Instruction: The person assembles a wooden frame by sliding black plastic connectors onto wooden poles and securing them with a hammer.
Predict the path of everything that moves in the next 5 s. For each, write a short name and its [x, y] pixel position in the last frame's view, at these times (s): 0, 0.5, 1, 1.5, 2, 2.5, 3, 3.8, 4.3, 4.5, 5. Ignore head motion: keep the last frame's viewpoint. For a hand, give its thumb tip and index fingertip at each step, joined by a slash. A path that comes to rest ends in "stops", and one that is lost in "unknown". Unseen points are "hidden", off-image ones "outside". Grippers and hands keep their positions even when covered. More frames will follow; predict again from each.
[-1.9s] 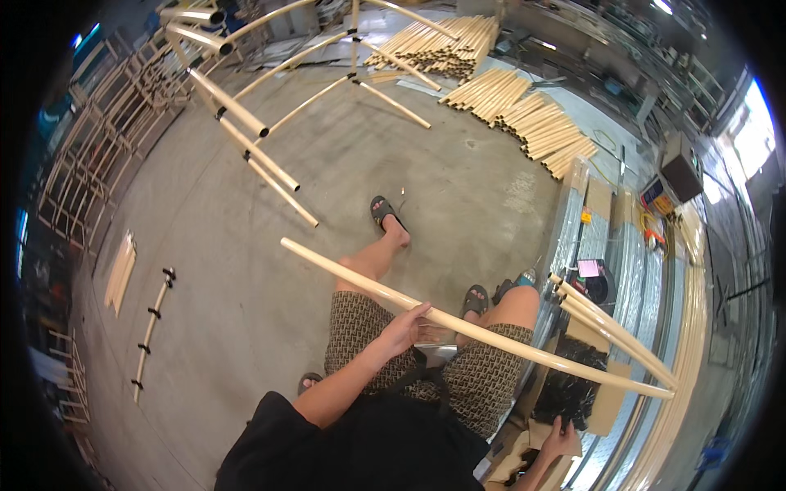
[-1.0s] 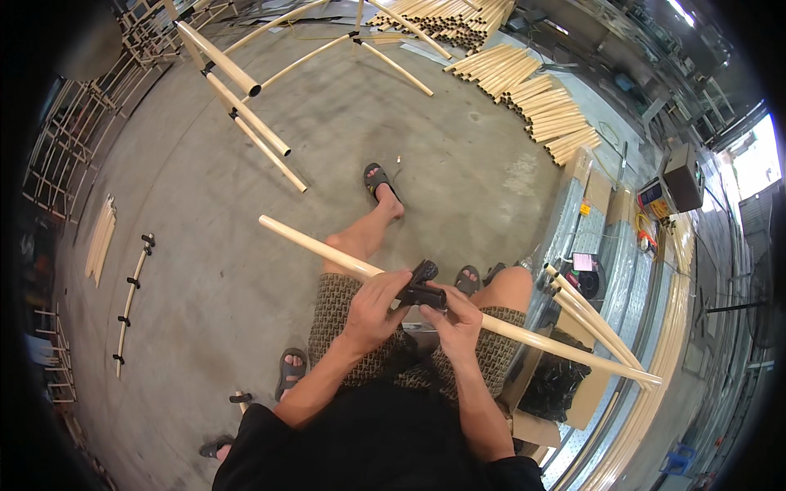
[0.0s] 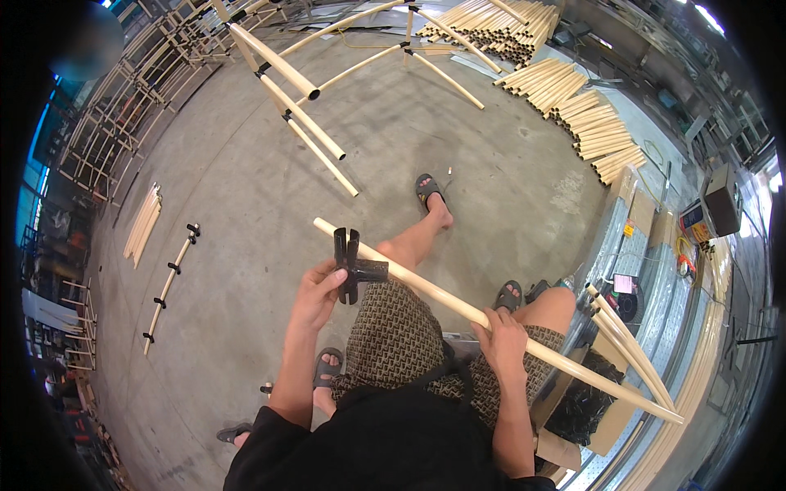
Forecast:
long beige pole: [481, 319] [451, 311] [448, 319] [468, 333] [518, 355] [545, 368] [544, 354] [552, 359] [581, 328] [578, 321] [559, 331]
black pipe connector: [352, 266] [273, 239] [276, 225] [277, 230] [279, 226] hidden hidden [430, 244] [450, 238] [454, 219] [466, 224]
left hand: [343, 274]/[349, 260] [269, 236]/[272, 235] [265, 225]/[276, 224] [268, 234]/[273, 231] [282, 235]/[276, 218] unknown
right hand: [476, 324]/[487, 312] [498, 349]/[502, 329] [487, 346]/[491, 327] [481, 348]/[485, 330] [470, 347]/[474, 328] [473, 344]/[479, 325] [460, 331]/[468, 320] [470, 303]/[478, 301] [512, 448]/[519, 441] outside outside

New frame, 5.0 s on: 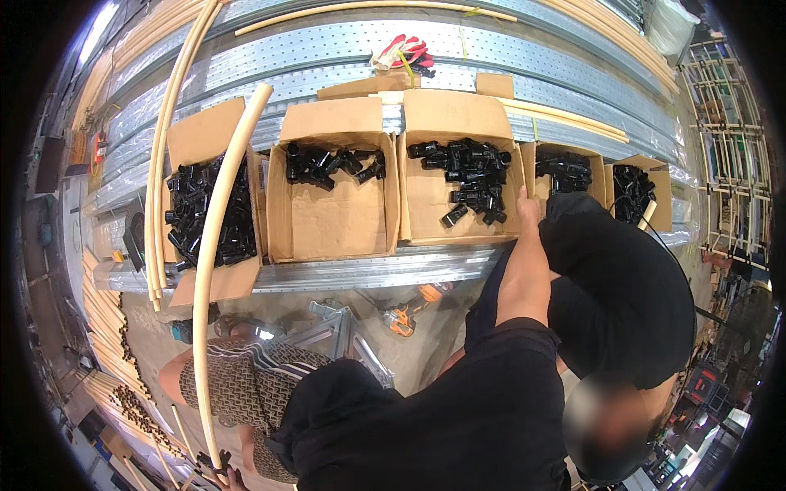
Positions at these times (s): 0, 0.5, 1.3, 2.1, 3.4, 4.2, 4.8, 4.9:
long beige pole: [204, 276] [199, 302] [217, 310] [235, 315] [237, 378] [213, 473] [208, 449] [207, 451]
black pipe connector: [216, 465] [225, 474] [235, 485] [239, 486] [259, 452] [231, 489] [243, 474] [232, 472]
black pipe connector: hidden hidden hidden hidden [326, 73] [229, 476] [228, 484] outside
left hand: [230, 463]/[215, 462] [236, 479]/[220, 478] outside outside/[233, 490] [274, 451]/[258, 455] [243, 480]/[223, 484] [235, 488]/[231, 487] outside
right hand: [525, 184]/[533, 197] [552, 180]/[551, 176] [539, 177]/[539, 182] [538, 181]/[537, 189] [370, 100]/[367, 77] [222, 467]/[222, 467] [218, 451]/[211, 441] [216, 452]/[209, 443]

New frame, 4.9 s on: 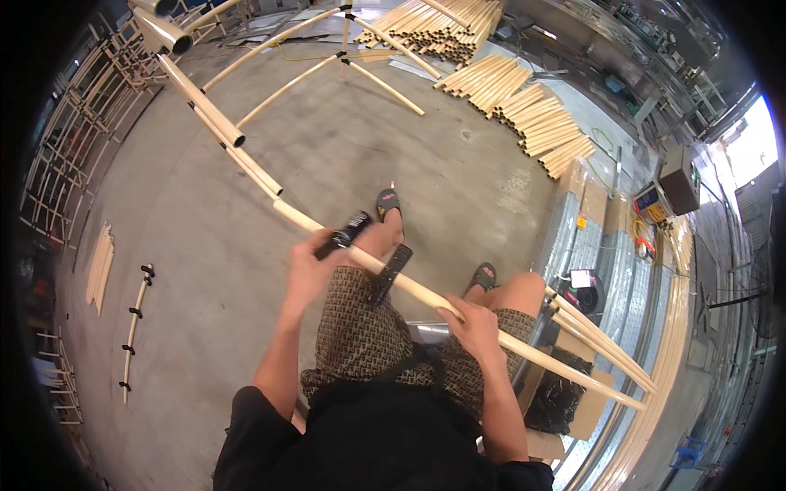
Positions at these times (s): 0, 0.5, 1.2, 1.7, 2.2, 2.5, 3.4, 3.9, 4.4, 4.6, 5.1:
long beige pole: [454, 309] [450, 307] [450, 297] [446, 298] [454, 302] [476, 317] stops
black pipe connector: [391, 274] [396, 280] [399, 273] [395, 274] [400, 271] [412, 277] hidden hidden hidden hidden hidden
black pipe connector: [343, 234] [268, 228] [271, 218] [249, 224] [331, 223] [401, 236] [412, 252] [411, 253] [406, 250] [406, 250] [395, 249]
left hand: [343, 252]/[336, 234] [270, 230]/[271, 228] [275, 230]/[272, 217] [254, 228]/[250, 219] [320, 221]/[328, 205] [386, 235]/[398, 222] [398, 249]/[411, 238] [397, 250]/[411, 236] [394, 248]/[401, 231] [394, 247]/[403, 231] [381, 245]/[389, 235]
right hand: [441, 310]/[448, 297] [451, 309]/[456, 295] [454, 300]/[458, 285] [452, 300]/[458, 286] [460, 277]/[464, 267] [433, 248]/[439, 241] [430, 252]/[435, 238] [438, 263]/[441, 252] [415, 284]/[422, 269] [414, 283]/[421, 267] [407, 285]/[408, 266]

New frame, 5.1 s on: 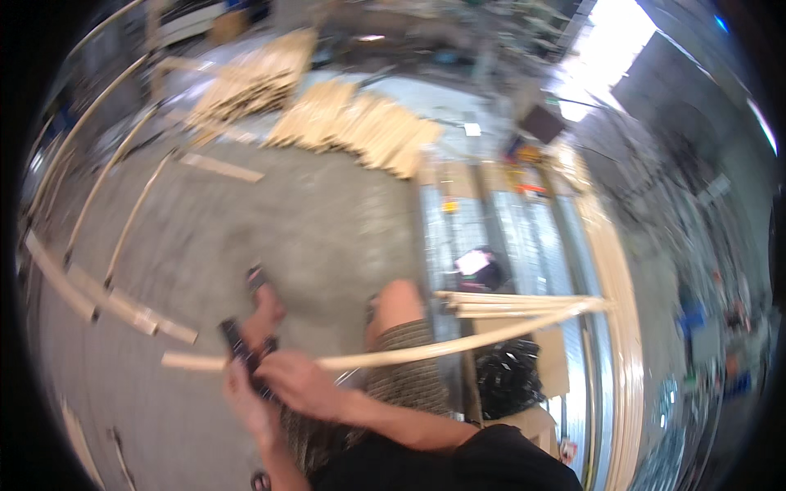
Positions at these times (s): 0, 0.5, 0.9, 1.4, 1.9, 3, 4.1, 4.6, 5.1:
long beige pole: [399, 356] [428, 352] [419, 348] [352, 353] [349, 349] [347, 329] [351, 350] [358, 359] [409, 350]
black pipe connector: hidden [274, 365] [276, 365] [282, 363] [284, 364] [291, 356] [283, 367] [279, 375] [258, 371]
black pipe connector: [247, 357] [188, 380] [181, 365] [182, 353] [180, 356] [183, 342] [234, 361] [227, 374] [214, 366]
left hand: [235, 359]/[241, 343] [191, 393]/[180, 380] [177, 366]/[178, 358] [175, 352]/[175, 346] [169, 355]/[171, 349] [194, 361]/[181, 338] [246, 376]/[224, 354] [241, 386]/[216, 366] [228, 379]/[208, 361]
right hand: [271, 385]/[260, 370] [319, 375]/[321, 360] [316, 372]/[320, 357] [328, 370]/[329, 354] [331, 367]/[331, 351] [337, 358]/[336, 340] [333, 369]/[330, 352] [330, 375]/[326, 359] [368, 388]/[370, 379]

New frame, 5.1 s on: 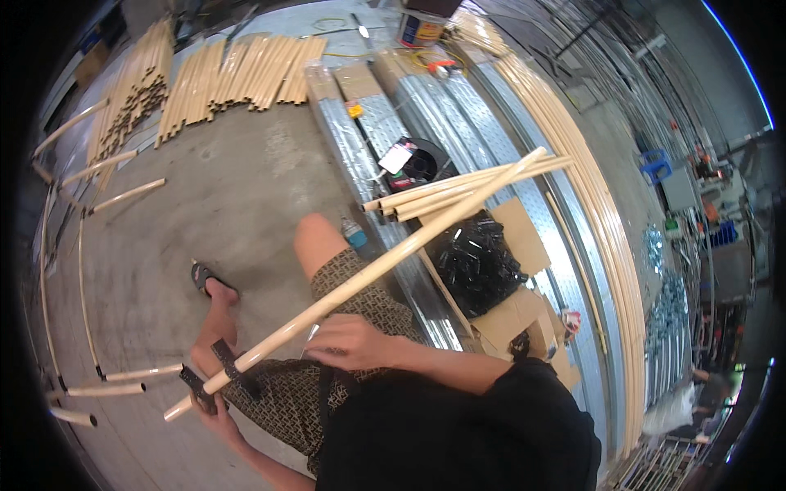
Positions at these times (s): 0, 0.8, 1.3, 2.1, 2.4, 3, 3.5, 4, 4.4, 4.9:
long beige pole: [366, 276] [368, 284] [375, 276] [292, 330] [297, 324] [293, 327] [294, 326] [298, 324] [335, 291] [328, 257]
black pipe connector: [235, 369] [233, 368] [232, 363] [232, 366] [238, 362] [241, 360] [241, 360] [242, 361] [233, 367] [215, 377]
black pipe connector: hidden [460, 250] [472, 285] [210, 406] [169, 429] [170, 407] [169, 407] [172, 404] [171, 411] [178, 427]
left hand: [214, 394]/[192, 387] [207, 411]/[181, 401] [201, 385]/[185, 369] [221, 407]/[205, 398] [165, 426]/[169, 433] [163, 399]/[170, 407] [161, 402]/[168, 402] [186, 410]/[167, 398] [185, 412]/[166, 406] [184, 422]/[168, 422]
right hand: [319, 351]/[315, 342] [447, 259]/[460, 254] [462, 290]/[469, 271] [301, 338]/[285, 311] [303, 324]/[304, 309] [307, 322]/[305, 309] [305, 322]/[303, 309] [305, 326]/[305, 310] [296, 331]/[301, 313] [303, 324]/[301, 311]

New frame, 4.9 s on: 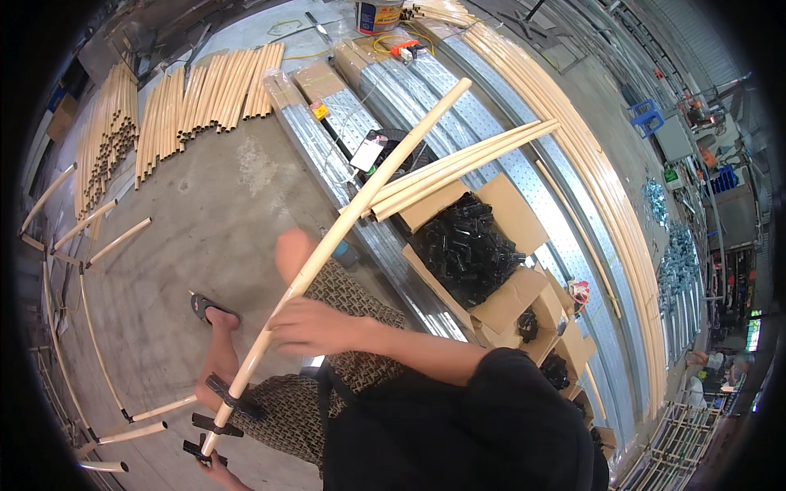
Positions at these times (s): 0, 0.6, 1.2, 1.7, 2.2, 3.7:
long beige pole: [313, 266] [310, 269] [312, 272] [312, 271] [310, 276] [344, 238]
black pipe connector: [204, 453] [196, 449] [186, 443] [192, 448] [194, 450] [185, 443]
black pipe connector: hidden [464, 246] [464, 270] [442, 259] [428, 262] [469, 88]
left hand: [208, 447]/[194, 450] [201, 447]/[189, 446] [192, 406]/[176, 394] [269, 348]/[257, 341] [272, 348]/[258, 344] [263, 351]/[253, 356]
right hand: [286, 346]/[283, 333] [452, 247]/[461, 259] [461, 270]/[462, 264] [452, 283]/[437, 255] [458, 276]/[420, 264] [467, 81]/[471, 82]

